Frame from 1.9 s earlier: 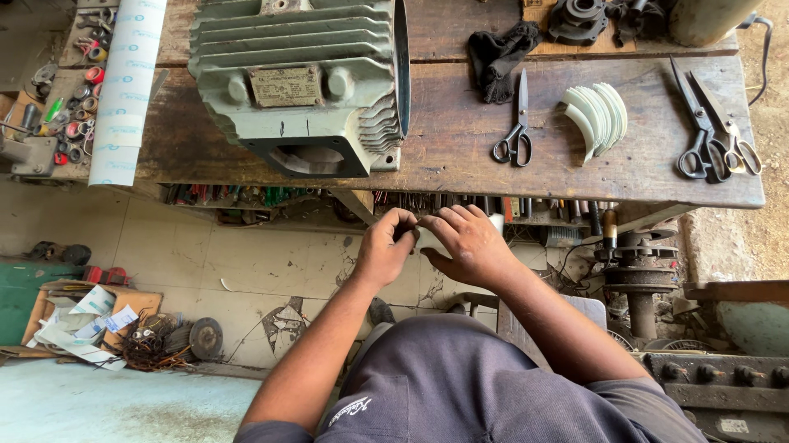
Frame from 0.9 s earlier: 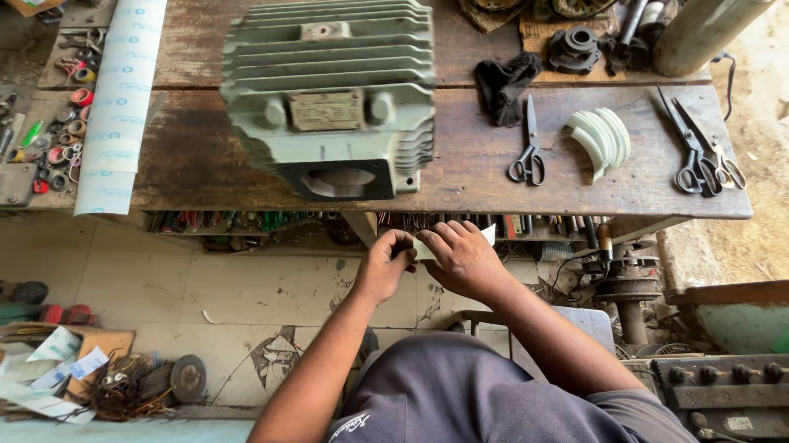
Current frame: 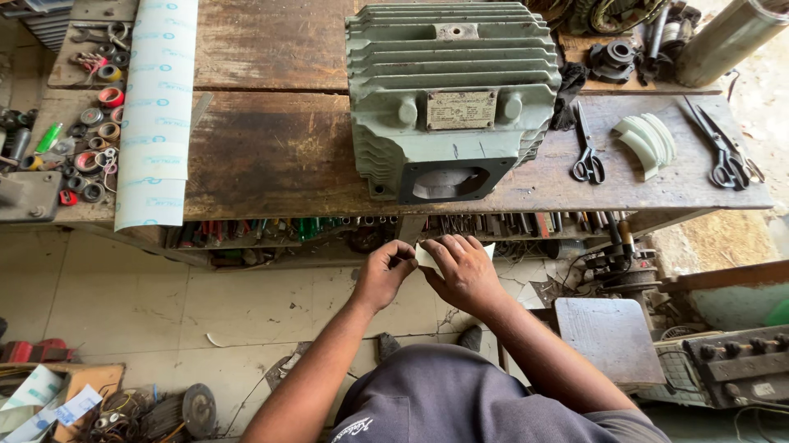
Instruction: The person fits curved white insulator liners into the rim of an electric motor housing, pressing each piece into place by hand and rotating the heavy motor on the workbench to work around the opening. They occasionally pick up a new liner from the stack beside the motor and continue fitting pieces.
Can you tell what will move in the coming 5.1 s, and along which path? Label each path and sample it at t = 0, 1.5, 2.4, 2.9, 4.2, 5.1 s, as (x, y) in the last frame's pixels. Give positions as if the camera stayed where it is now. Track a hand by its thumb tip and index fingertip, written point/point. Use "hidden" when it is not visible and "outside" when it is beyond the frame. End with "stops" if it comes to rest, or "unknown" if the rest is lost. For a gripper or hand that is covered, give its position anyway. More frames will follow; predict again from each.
curved white insulator liner: (449, 255) (447, 277) (456, 270) (458, 269) (526, 135) (465, 149)
left hand: (416, 262)/(414, 258) (412, 272)/(411, 266) (419, 262)/(420, 259) (436, 274)/(439, 255) (547, 198)/(531, 179) (484, 200)/(467, 190)
right hand: (427, 271)/(425, 242) (418, 300)/(421, 267) (427, 283)/(428, 257) (444, 278)/(451, 255) (508, 139)/(511, 127) (425, 151)/(426, 141)

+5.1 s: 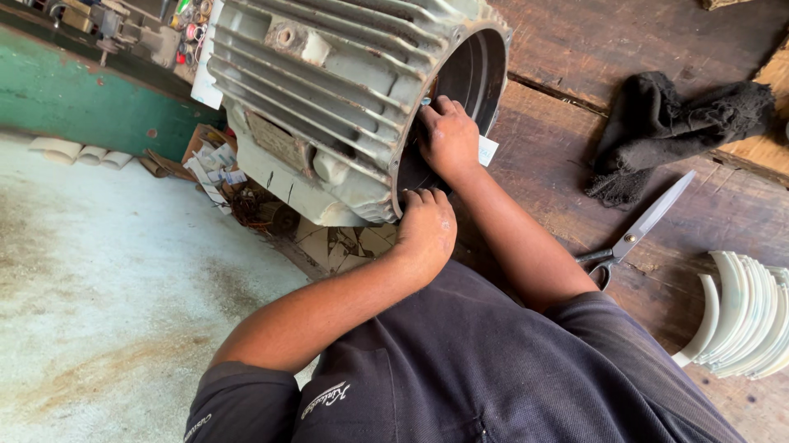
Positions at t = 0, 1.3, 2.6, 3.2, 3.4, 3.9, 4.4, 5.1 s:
curved white insulator liner: (482, 148) (500, 139) (503, 144) (503, 141) (505, 142) hidden hidden hidden
right hand: (420, 130)/(424, 118) (439, 143)/(441, 128) (444, 148)/(441, 130) (449, 142)/(444, 124) (449, 144)/(448, 130) (451, 141)/(451, 125) (452, 136)/(456, 127) (444, 136)/(443, 123)

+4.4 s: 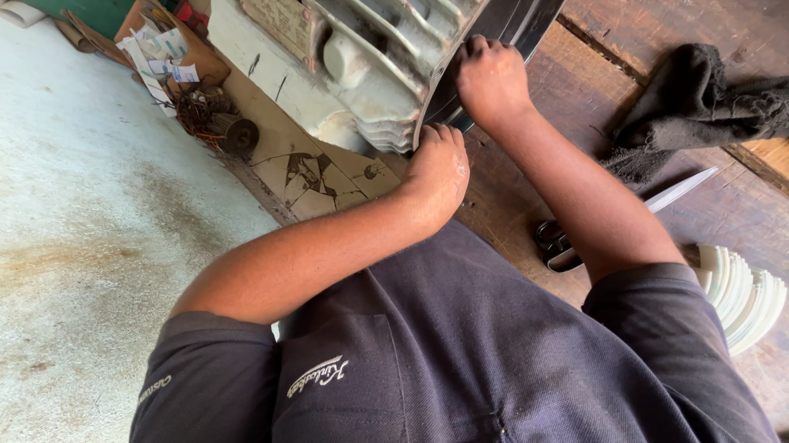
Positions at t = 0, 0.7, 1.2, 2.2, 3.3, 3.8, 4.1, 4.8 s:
curved white insulator liner: hidden hidden (459, 51) (433, 42) (430, 41) (429, 42) (430, 41) hidden
left hand: (445, 170)/(438, 144) (440, 173)/(437, 143) (447, 165)/(440, 139) (426, 155)/(420, 144) (427, 158)/(420, 145) (428, 160)/(421, 142) (425, 162)/(420, 144) (452, 166)/(464, 120)
right hand: (464, 71)/(469, 62) (455, 69)/(458, 53) (464, 80)/(468, 65) (452, 72)/(447, 50) (444, 48)/(447, 36) (441, 45)/(452, 36) (441, 46)/(454, 33) (518, 28)/(524, 21)

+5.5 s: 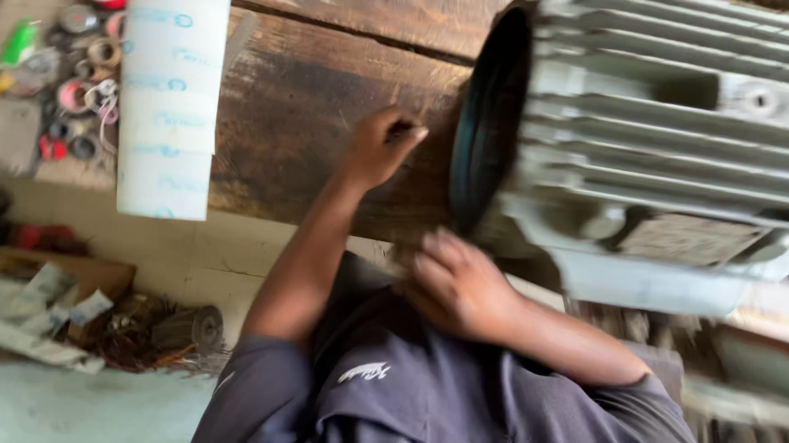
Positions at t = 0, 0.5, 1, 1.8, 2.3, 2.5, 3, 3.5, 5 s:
left hand: (428, 129)/(422, 128) (507, 164)/(505, 157) (538, 196)/(521, 198) (535, 200)/(518, 204) (526, 192)/(517, 191) (521, 181)/(517, 183) (507, 172)/(501, 175) (458, 299)/(492, 296) (604, 302)/(605, 303)
right hand: (410, 291)/(407, 265) (405, 238)/(426, 203) (444, 213)/(486, 199) (439, 212)/(487, 196) (438, 212)/(482, 200) (440, 211)/(485, 192) (436, 203)/(468, 184) (450, 315)/(458, 304) (669, 391)/(737, 372)

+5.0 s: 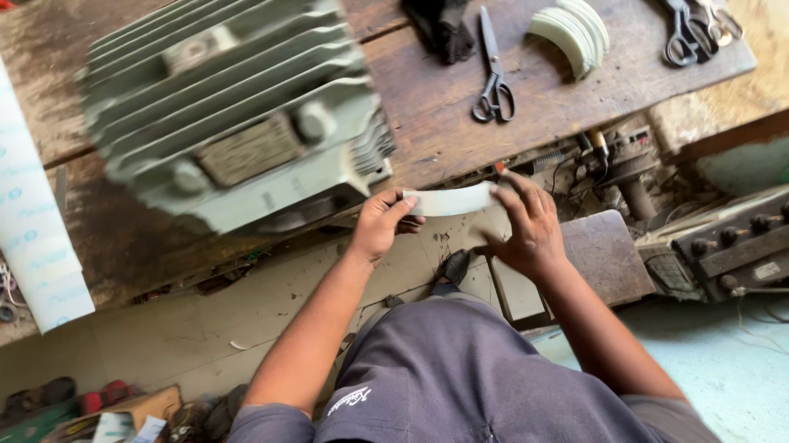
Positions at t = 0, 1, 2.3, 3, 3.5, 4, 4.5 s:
curved white insulator liner: (450, 201) (327, 306) (363, 295) (426, 250) (466, 229) (480, 222) (473, 208)
left hand: (411, 202)/(419, 202) (328, 306)/(327, 301) (341, 299)/(339, 294) (401, 256)/(401, 251) (437, 237)/(439, 234) (452, 227)/(449, 222) (453, 220)/(450, 215)
right hand: (472, 241)/(492, 195) (340, 337)/(320, 310) (344, 324)/(327, 300) (421, 273)/(409, 244) (468, 254)/(456, 220) (480, 243)/(472, 211) (481, 246)/(472, 212)

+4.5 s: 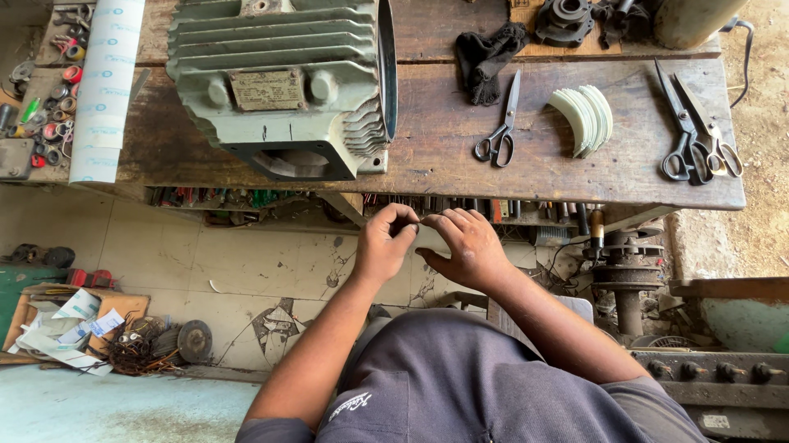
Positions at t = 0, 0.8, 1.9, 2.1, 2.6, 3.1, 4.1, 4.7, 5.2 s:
curved white insulator liner: (432, 221) (491, 224) (443, 223) (442, 225) (443, 233) (442, 225) (440, 221) (414, 212) (407, 216)
left hand: (414, 227)/(413, 221) (414, 226)/(414, 217) (420, 224)/(419, 219) (420, 223)/(418, 217) (425, 229)/(424, 223) (420, 229)/(422, 224) (418, 226)/(420, 220) (401, 207)/(401, 204) (394, 208)/(393, 201)
right hand: (423, 254)/(426, 220) (429, 248)/(425, 216) (435, 242)/(431, 209) (435, 244)/(433, 211) (440, 248)/(437, 218) (439, 243)/(435, 212) (433, 237)/(429, 207) (408, 228)/(406, 194) (397, 229)/(398, 199)

